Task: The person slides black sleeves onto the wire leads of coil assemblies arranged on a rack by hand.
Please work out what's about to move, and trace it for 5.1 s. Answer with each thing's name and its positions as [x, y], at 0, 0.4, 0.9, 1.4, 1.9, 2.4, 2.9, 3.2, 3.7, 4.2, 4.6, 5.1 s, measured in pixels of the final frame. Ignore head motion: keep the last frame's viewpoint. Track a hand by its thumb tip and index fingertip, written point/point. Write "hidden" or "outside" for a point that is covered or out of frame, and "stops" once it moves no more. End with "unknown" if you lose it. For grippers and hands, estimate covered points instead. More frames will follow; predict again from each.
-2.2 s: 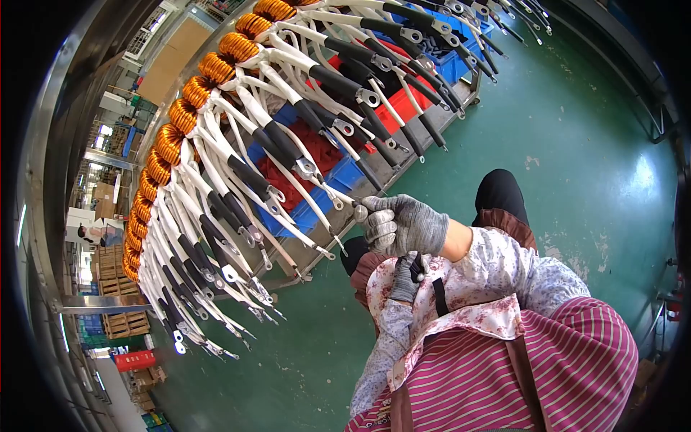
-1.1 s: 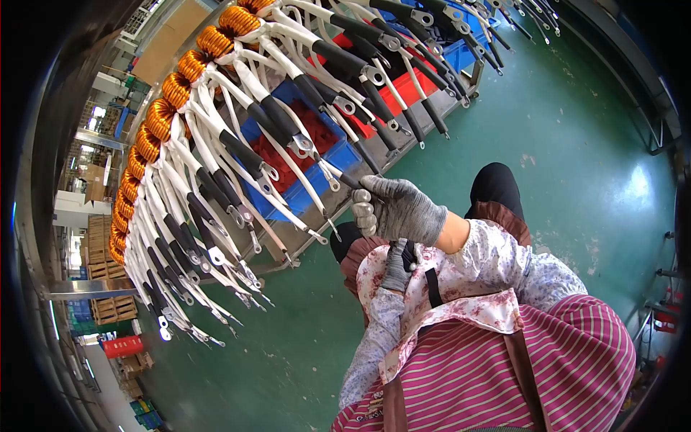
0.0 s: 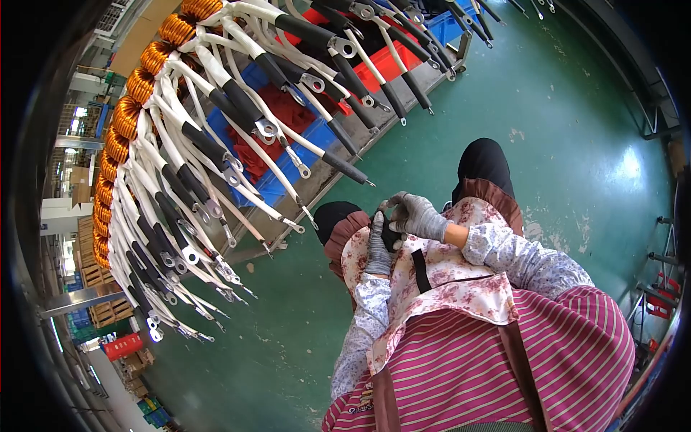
bunch of black sleeves: [389, 233] [391, 237] [389, 246] [389, 251] [392, 238] [393, 240] [393, 244] [387, 248] [383, 243] [353, 265] [330, 280] [304, 297]
black sleeve: hidden [392, 209] [343, 190] [326, 165] [341, 123] [322, 123] [316, 112] [311, 117] [336, 125] hidden hidden hidden
left hand: [376, 215]/[386, 212] [385, 217]/[394, 221] [402, 254]/[377, 238] [396, 248]/[388, 237] [388, 221]/[397, 224] [389, 222]/[397, 225] [386, 226]/[392, 225] [384, 233]/[391, 230] [375, 230]/[380, 228] [367, 223]/[377, 219] [347, 246]/[357, 244] [299, 281]/[307, 284]
right hand: [393, 224]/[392, 206] [392, 213]/[388, 207] [352, 184]/[322, 204] [331, 164]/[304, 183] [332, 123]/[334, 104] [336, 123]/[330, 150] [318, 108]/[313, 130] [317, 112]/[306, 137] [401, 214]/[399, 211] [393, 268]/[388, 260] [359, 299]/[355, 289] [365, 268]/[367, 254]

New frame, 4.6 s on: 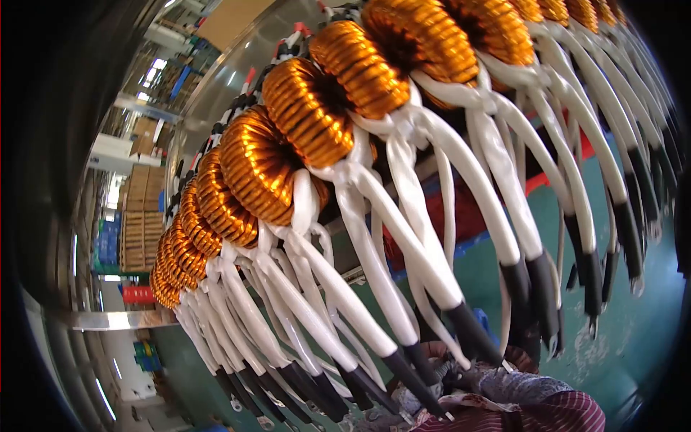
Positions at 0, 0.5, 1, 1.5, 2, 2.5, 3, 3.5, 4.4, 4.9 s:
bunch of black sleeves: [442, 377] [409, 384] [387, 422] [380, 407] [394, 384] [399, 390] [397, 394] [394, 388] [400, 373] [393, 378]
black sleeve: hidden hidden hidden [405, 396] [487, 378] [499, 373] [512, 366] [508, 361] [497, 365] [497, 365]
black sleeve: hidden hidden hidden hidden hidden hidden hidden hidden [406, 370] [426, 366]
left hand: [465, 345]/[472, 343] [410, 371]/[418, 375] [388, 411]/[396, 421] [378, 396]/[386, 401] [397, 378]/[405, 373] [402, 387]/[412, 384] [402, 390]/[412, 388] [393, 379]/[402, 382] [406, 381]/[410, 375] [397, 375]/[401, 375]
right hand: [439, 376]/[437, 364] [464, 359]/[471, 347] [401, 422]/[411, 408] [414, 408]/[422, 396] [489, 396]/[480, 382] [502, 393]/[494, 376] [524, 376]/[502, 382] [517, 374]/[501, 388] [399, 383]/[408, 371] [434, 371]/[438, 368]

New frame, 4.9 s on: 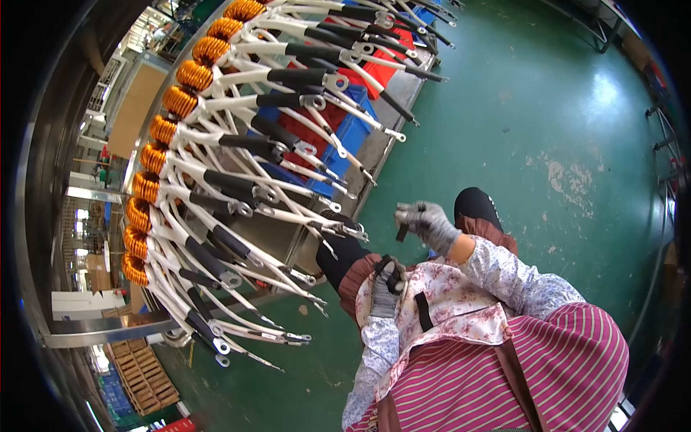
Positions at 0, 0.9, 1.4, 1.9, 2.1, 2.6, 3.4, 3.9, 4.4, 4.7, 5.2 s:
bunch of black sleeves: [390, 273] [396, 272] [398, 272] [401, 269] [401, 271] [397, 272] [398, 276] [398, 272] [399, 272] [408, 266] [396, 278]
black sleeve: [403, 230] [372, 149] [362, 145] [362, 140] [362, 144] [371, 131] stops
black sleeve: hidden hidden hidden hidden hidden hidden [379, 129] [370, 115] [354, 109] [379, 106] [356, 113]
left hand: [390, 266]/[395, 265] [400, 265]/[404, 264] [404, 267]/[407, 264] [407, 267]/[411, 262] [395, 273]/[403, 265] [393, 268]/[404, 260] [401, 275]/[413, 265] [399, 266]/[407, 259] [400, 266]/[407, 259] [412, 258]/[416, 252] [396, 274]/[395, 263]
right hand: [402, 213]/[407, 212] [371, 154]/[372, 139] [364, 147]/[362, 153] [378, 134]/[369, 156] [384, 139]/[362, 163] [402, 204]/[391, 210] [385, 127]/[371, 128] [377, 107]/[356, 115] [368, 107]/[355, 117] [367, 107]/[362, 123] [365, 105]/[365, 123]

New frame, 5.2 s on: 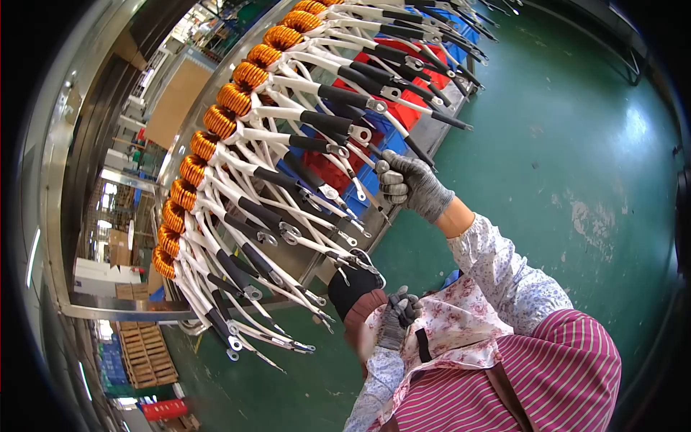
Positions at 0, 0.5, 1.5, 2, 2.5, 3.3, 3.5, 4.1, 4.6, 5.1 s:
bunch of black sleeves: [404, 306] [405, 325] [398, 319] [391, 314] stops
black sleeve: hidden hidden [393, 302] [388, 242] [388, 235] [390, 236] [385, 225] [375, 212] [376, 206] [371, 211]
left hand: [404, 303]/[405, 291] [398, 318]/[403, 312] [395, 308]/[401, 306] [396, 308]/[402, 310] [399, 308]/[405, 310] stops
right hand: [390, 151]/[388, 168] [382, 140]/[386, 153] [396, 300]/[392, 296] [402, 233]/[383, 239] [399, 231]/[385, 238] [401, 228]/[387, 233] [394, 215]/[380, 219] [386, 198]/[370, 214] [381, 205]/[385, 203] [385, 210]/[380, 227]

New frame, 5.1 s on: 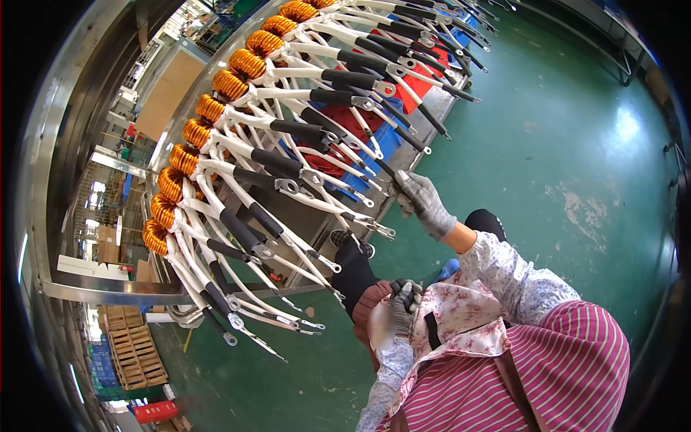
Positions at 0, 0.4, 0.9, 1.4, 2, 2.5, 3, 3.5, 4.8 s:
black sleeve: hidden [409, 205] [388, 164] [389, 150] [375, 127] stops
right hand: [401, 171]/[394, 192] [417, 191]/[399, 211] [397, 166]/[384, 173] [389, 155]/[385, 149] [387, 125]/[374, 137] [388, 121]/[378, 134] [394, 126]/[384, 143] [390, 156]/[383, 165] [420, 216]/[410, 213]

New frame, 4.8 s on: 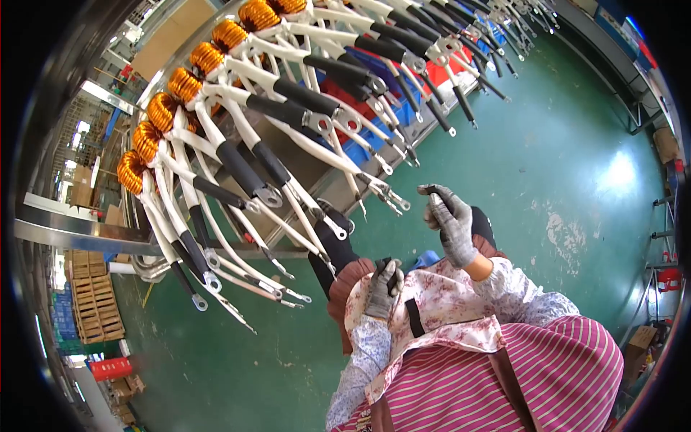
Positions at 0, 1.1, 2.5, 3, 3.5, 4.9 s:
black sleeve: [431, 190] [397, 133] [400, 119] [389, 122] stops
right hand: [434, 195]/[423, 191] [398, 130]/[397, 129] [420, 115]/[405, 135] [390, 280]/[390, 265] [389, 254]/[389, 250] [412, 165]/[402, 169]

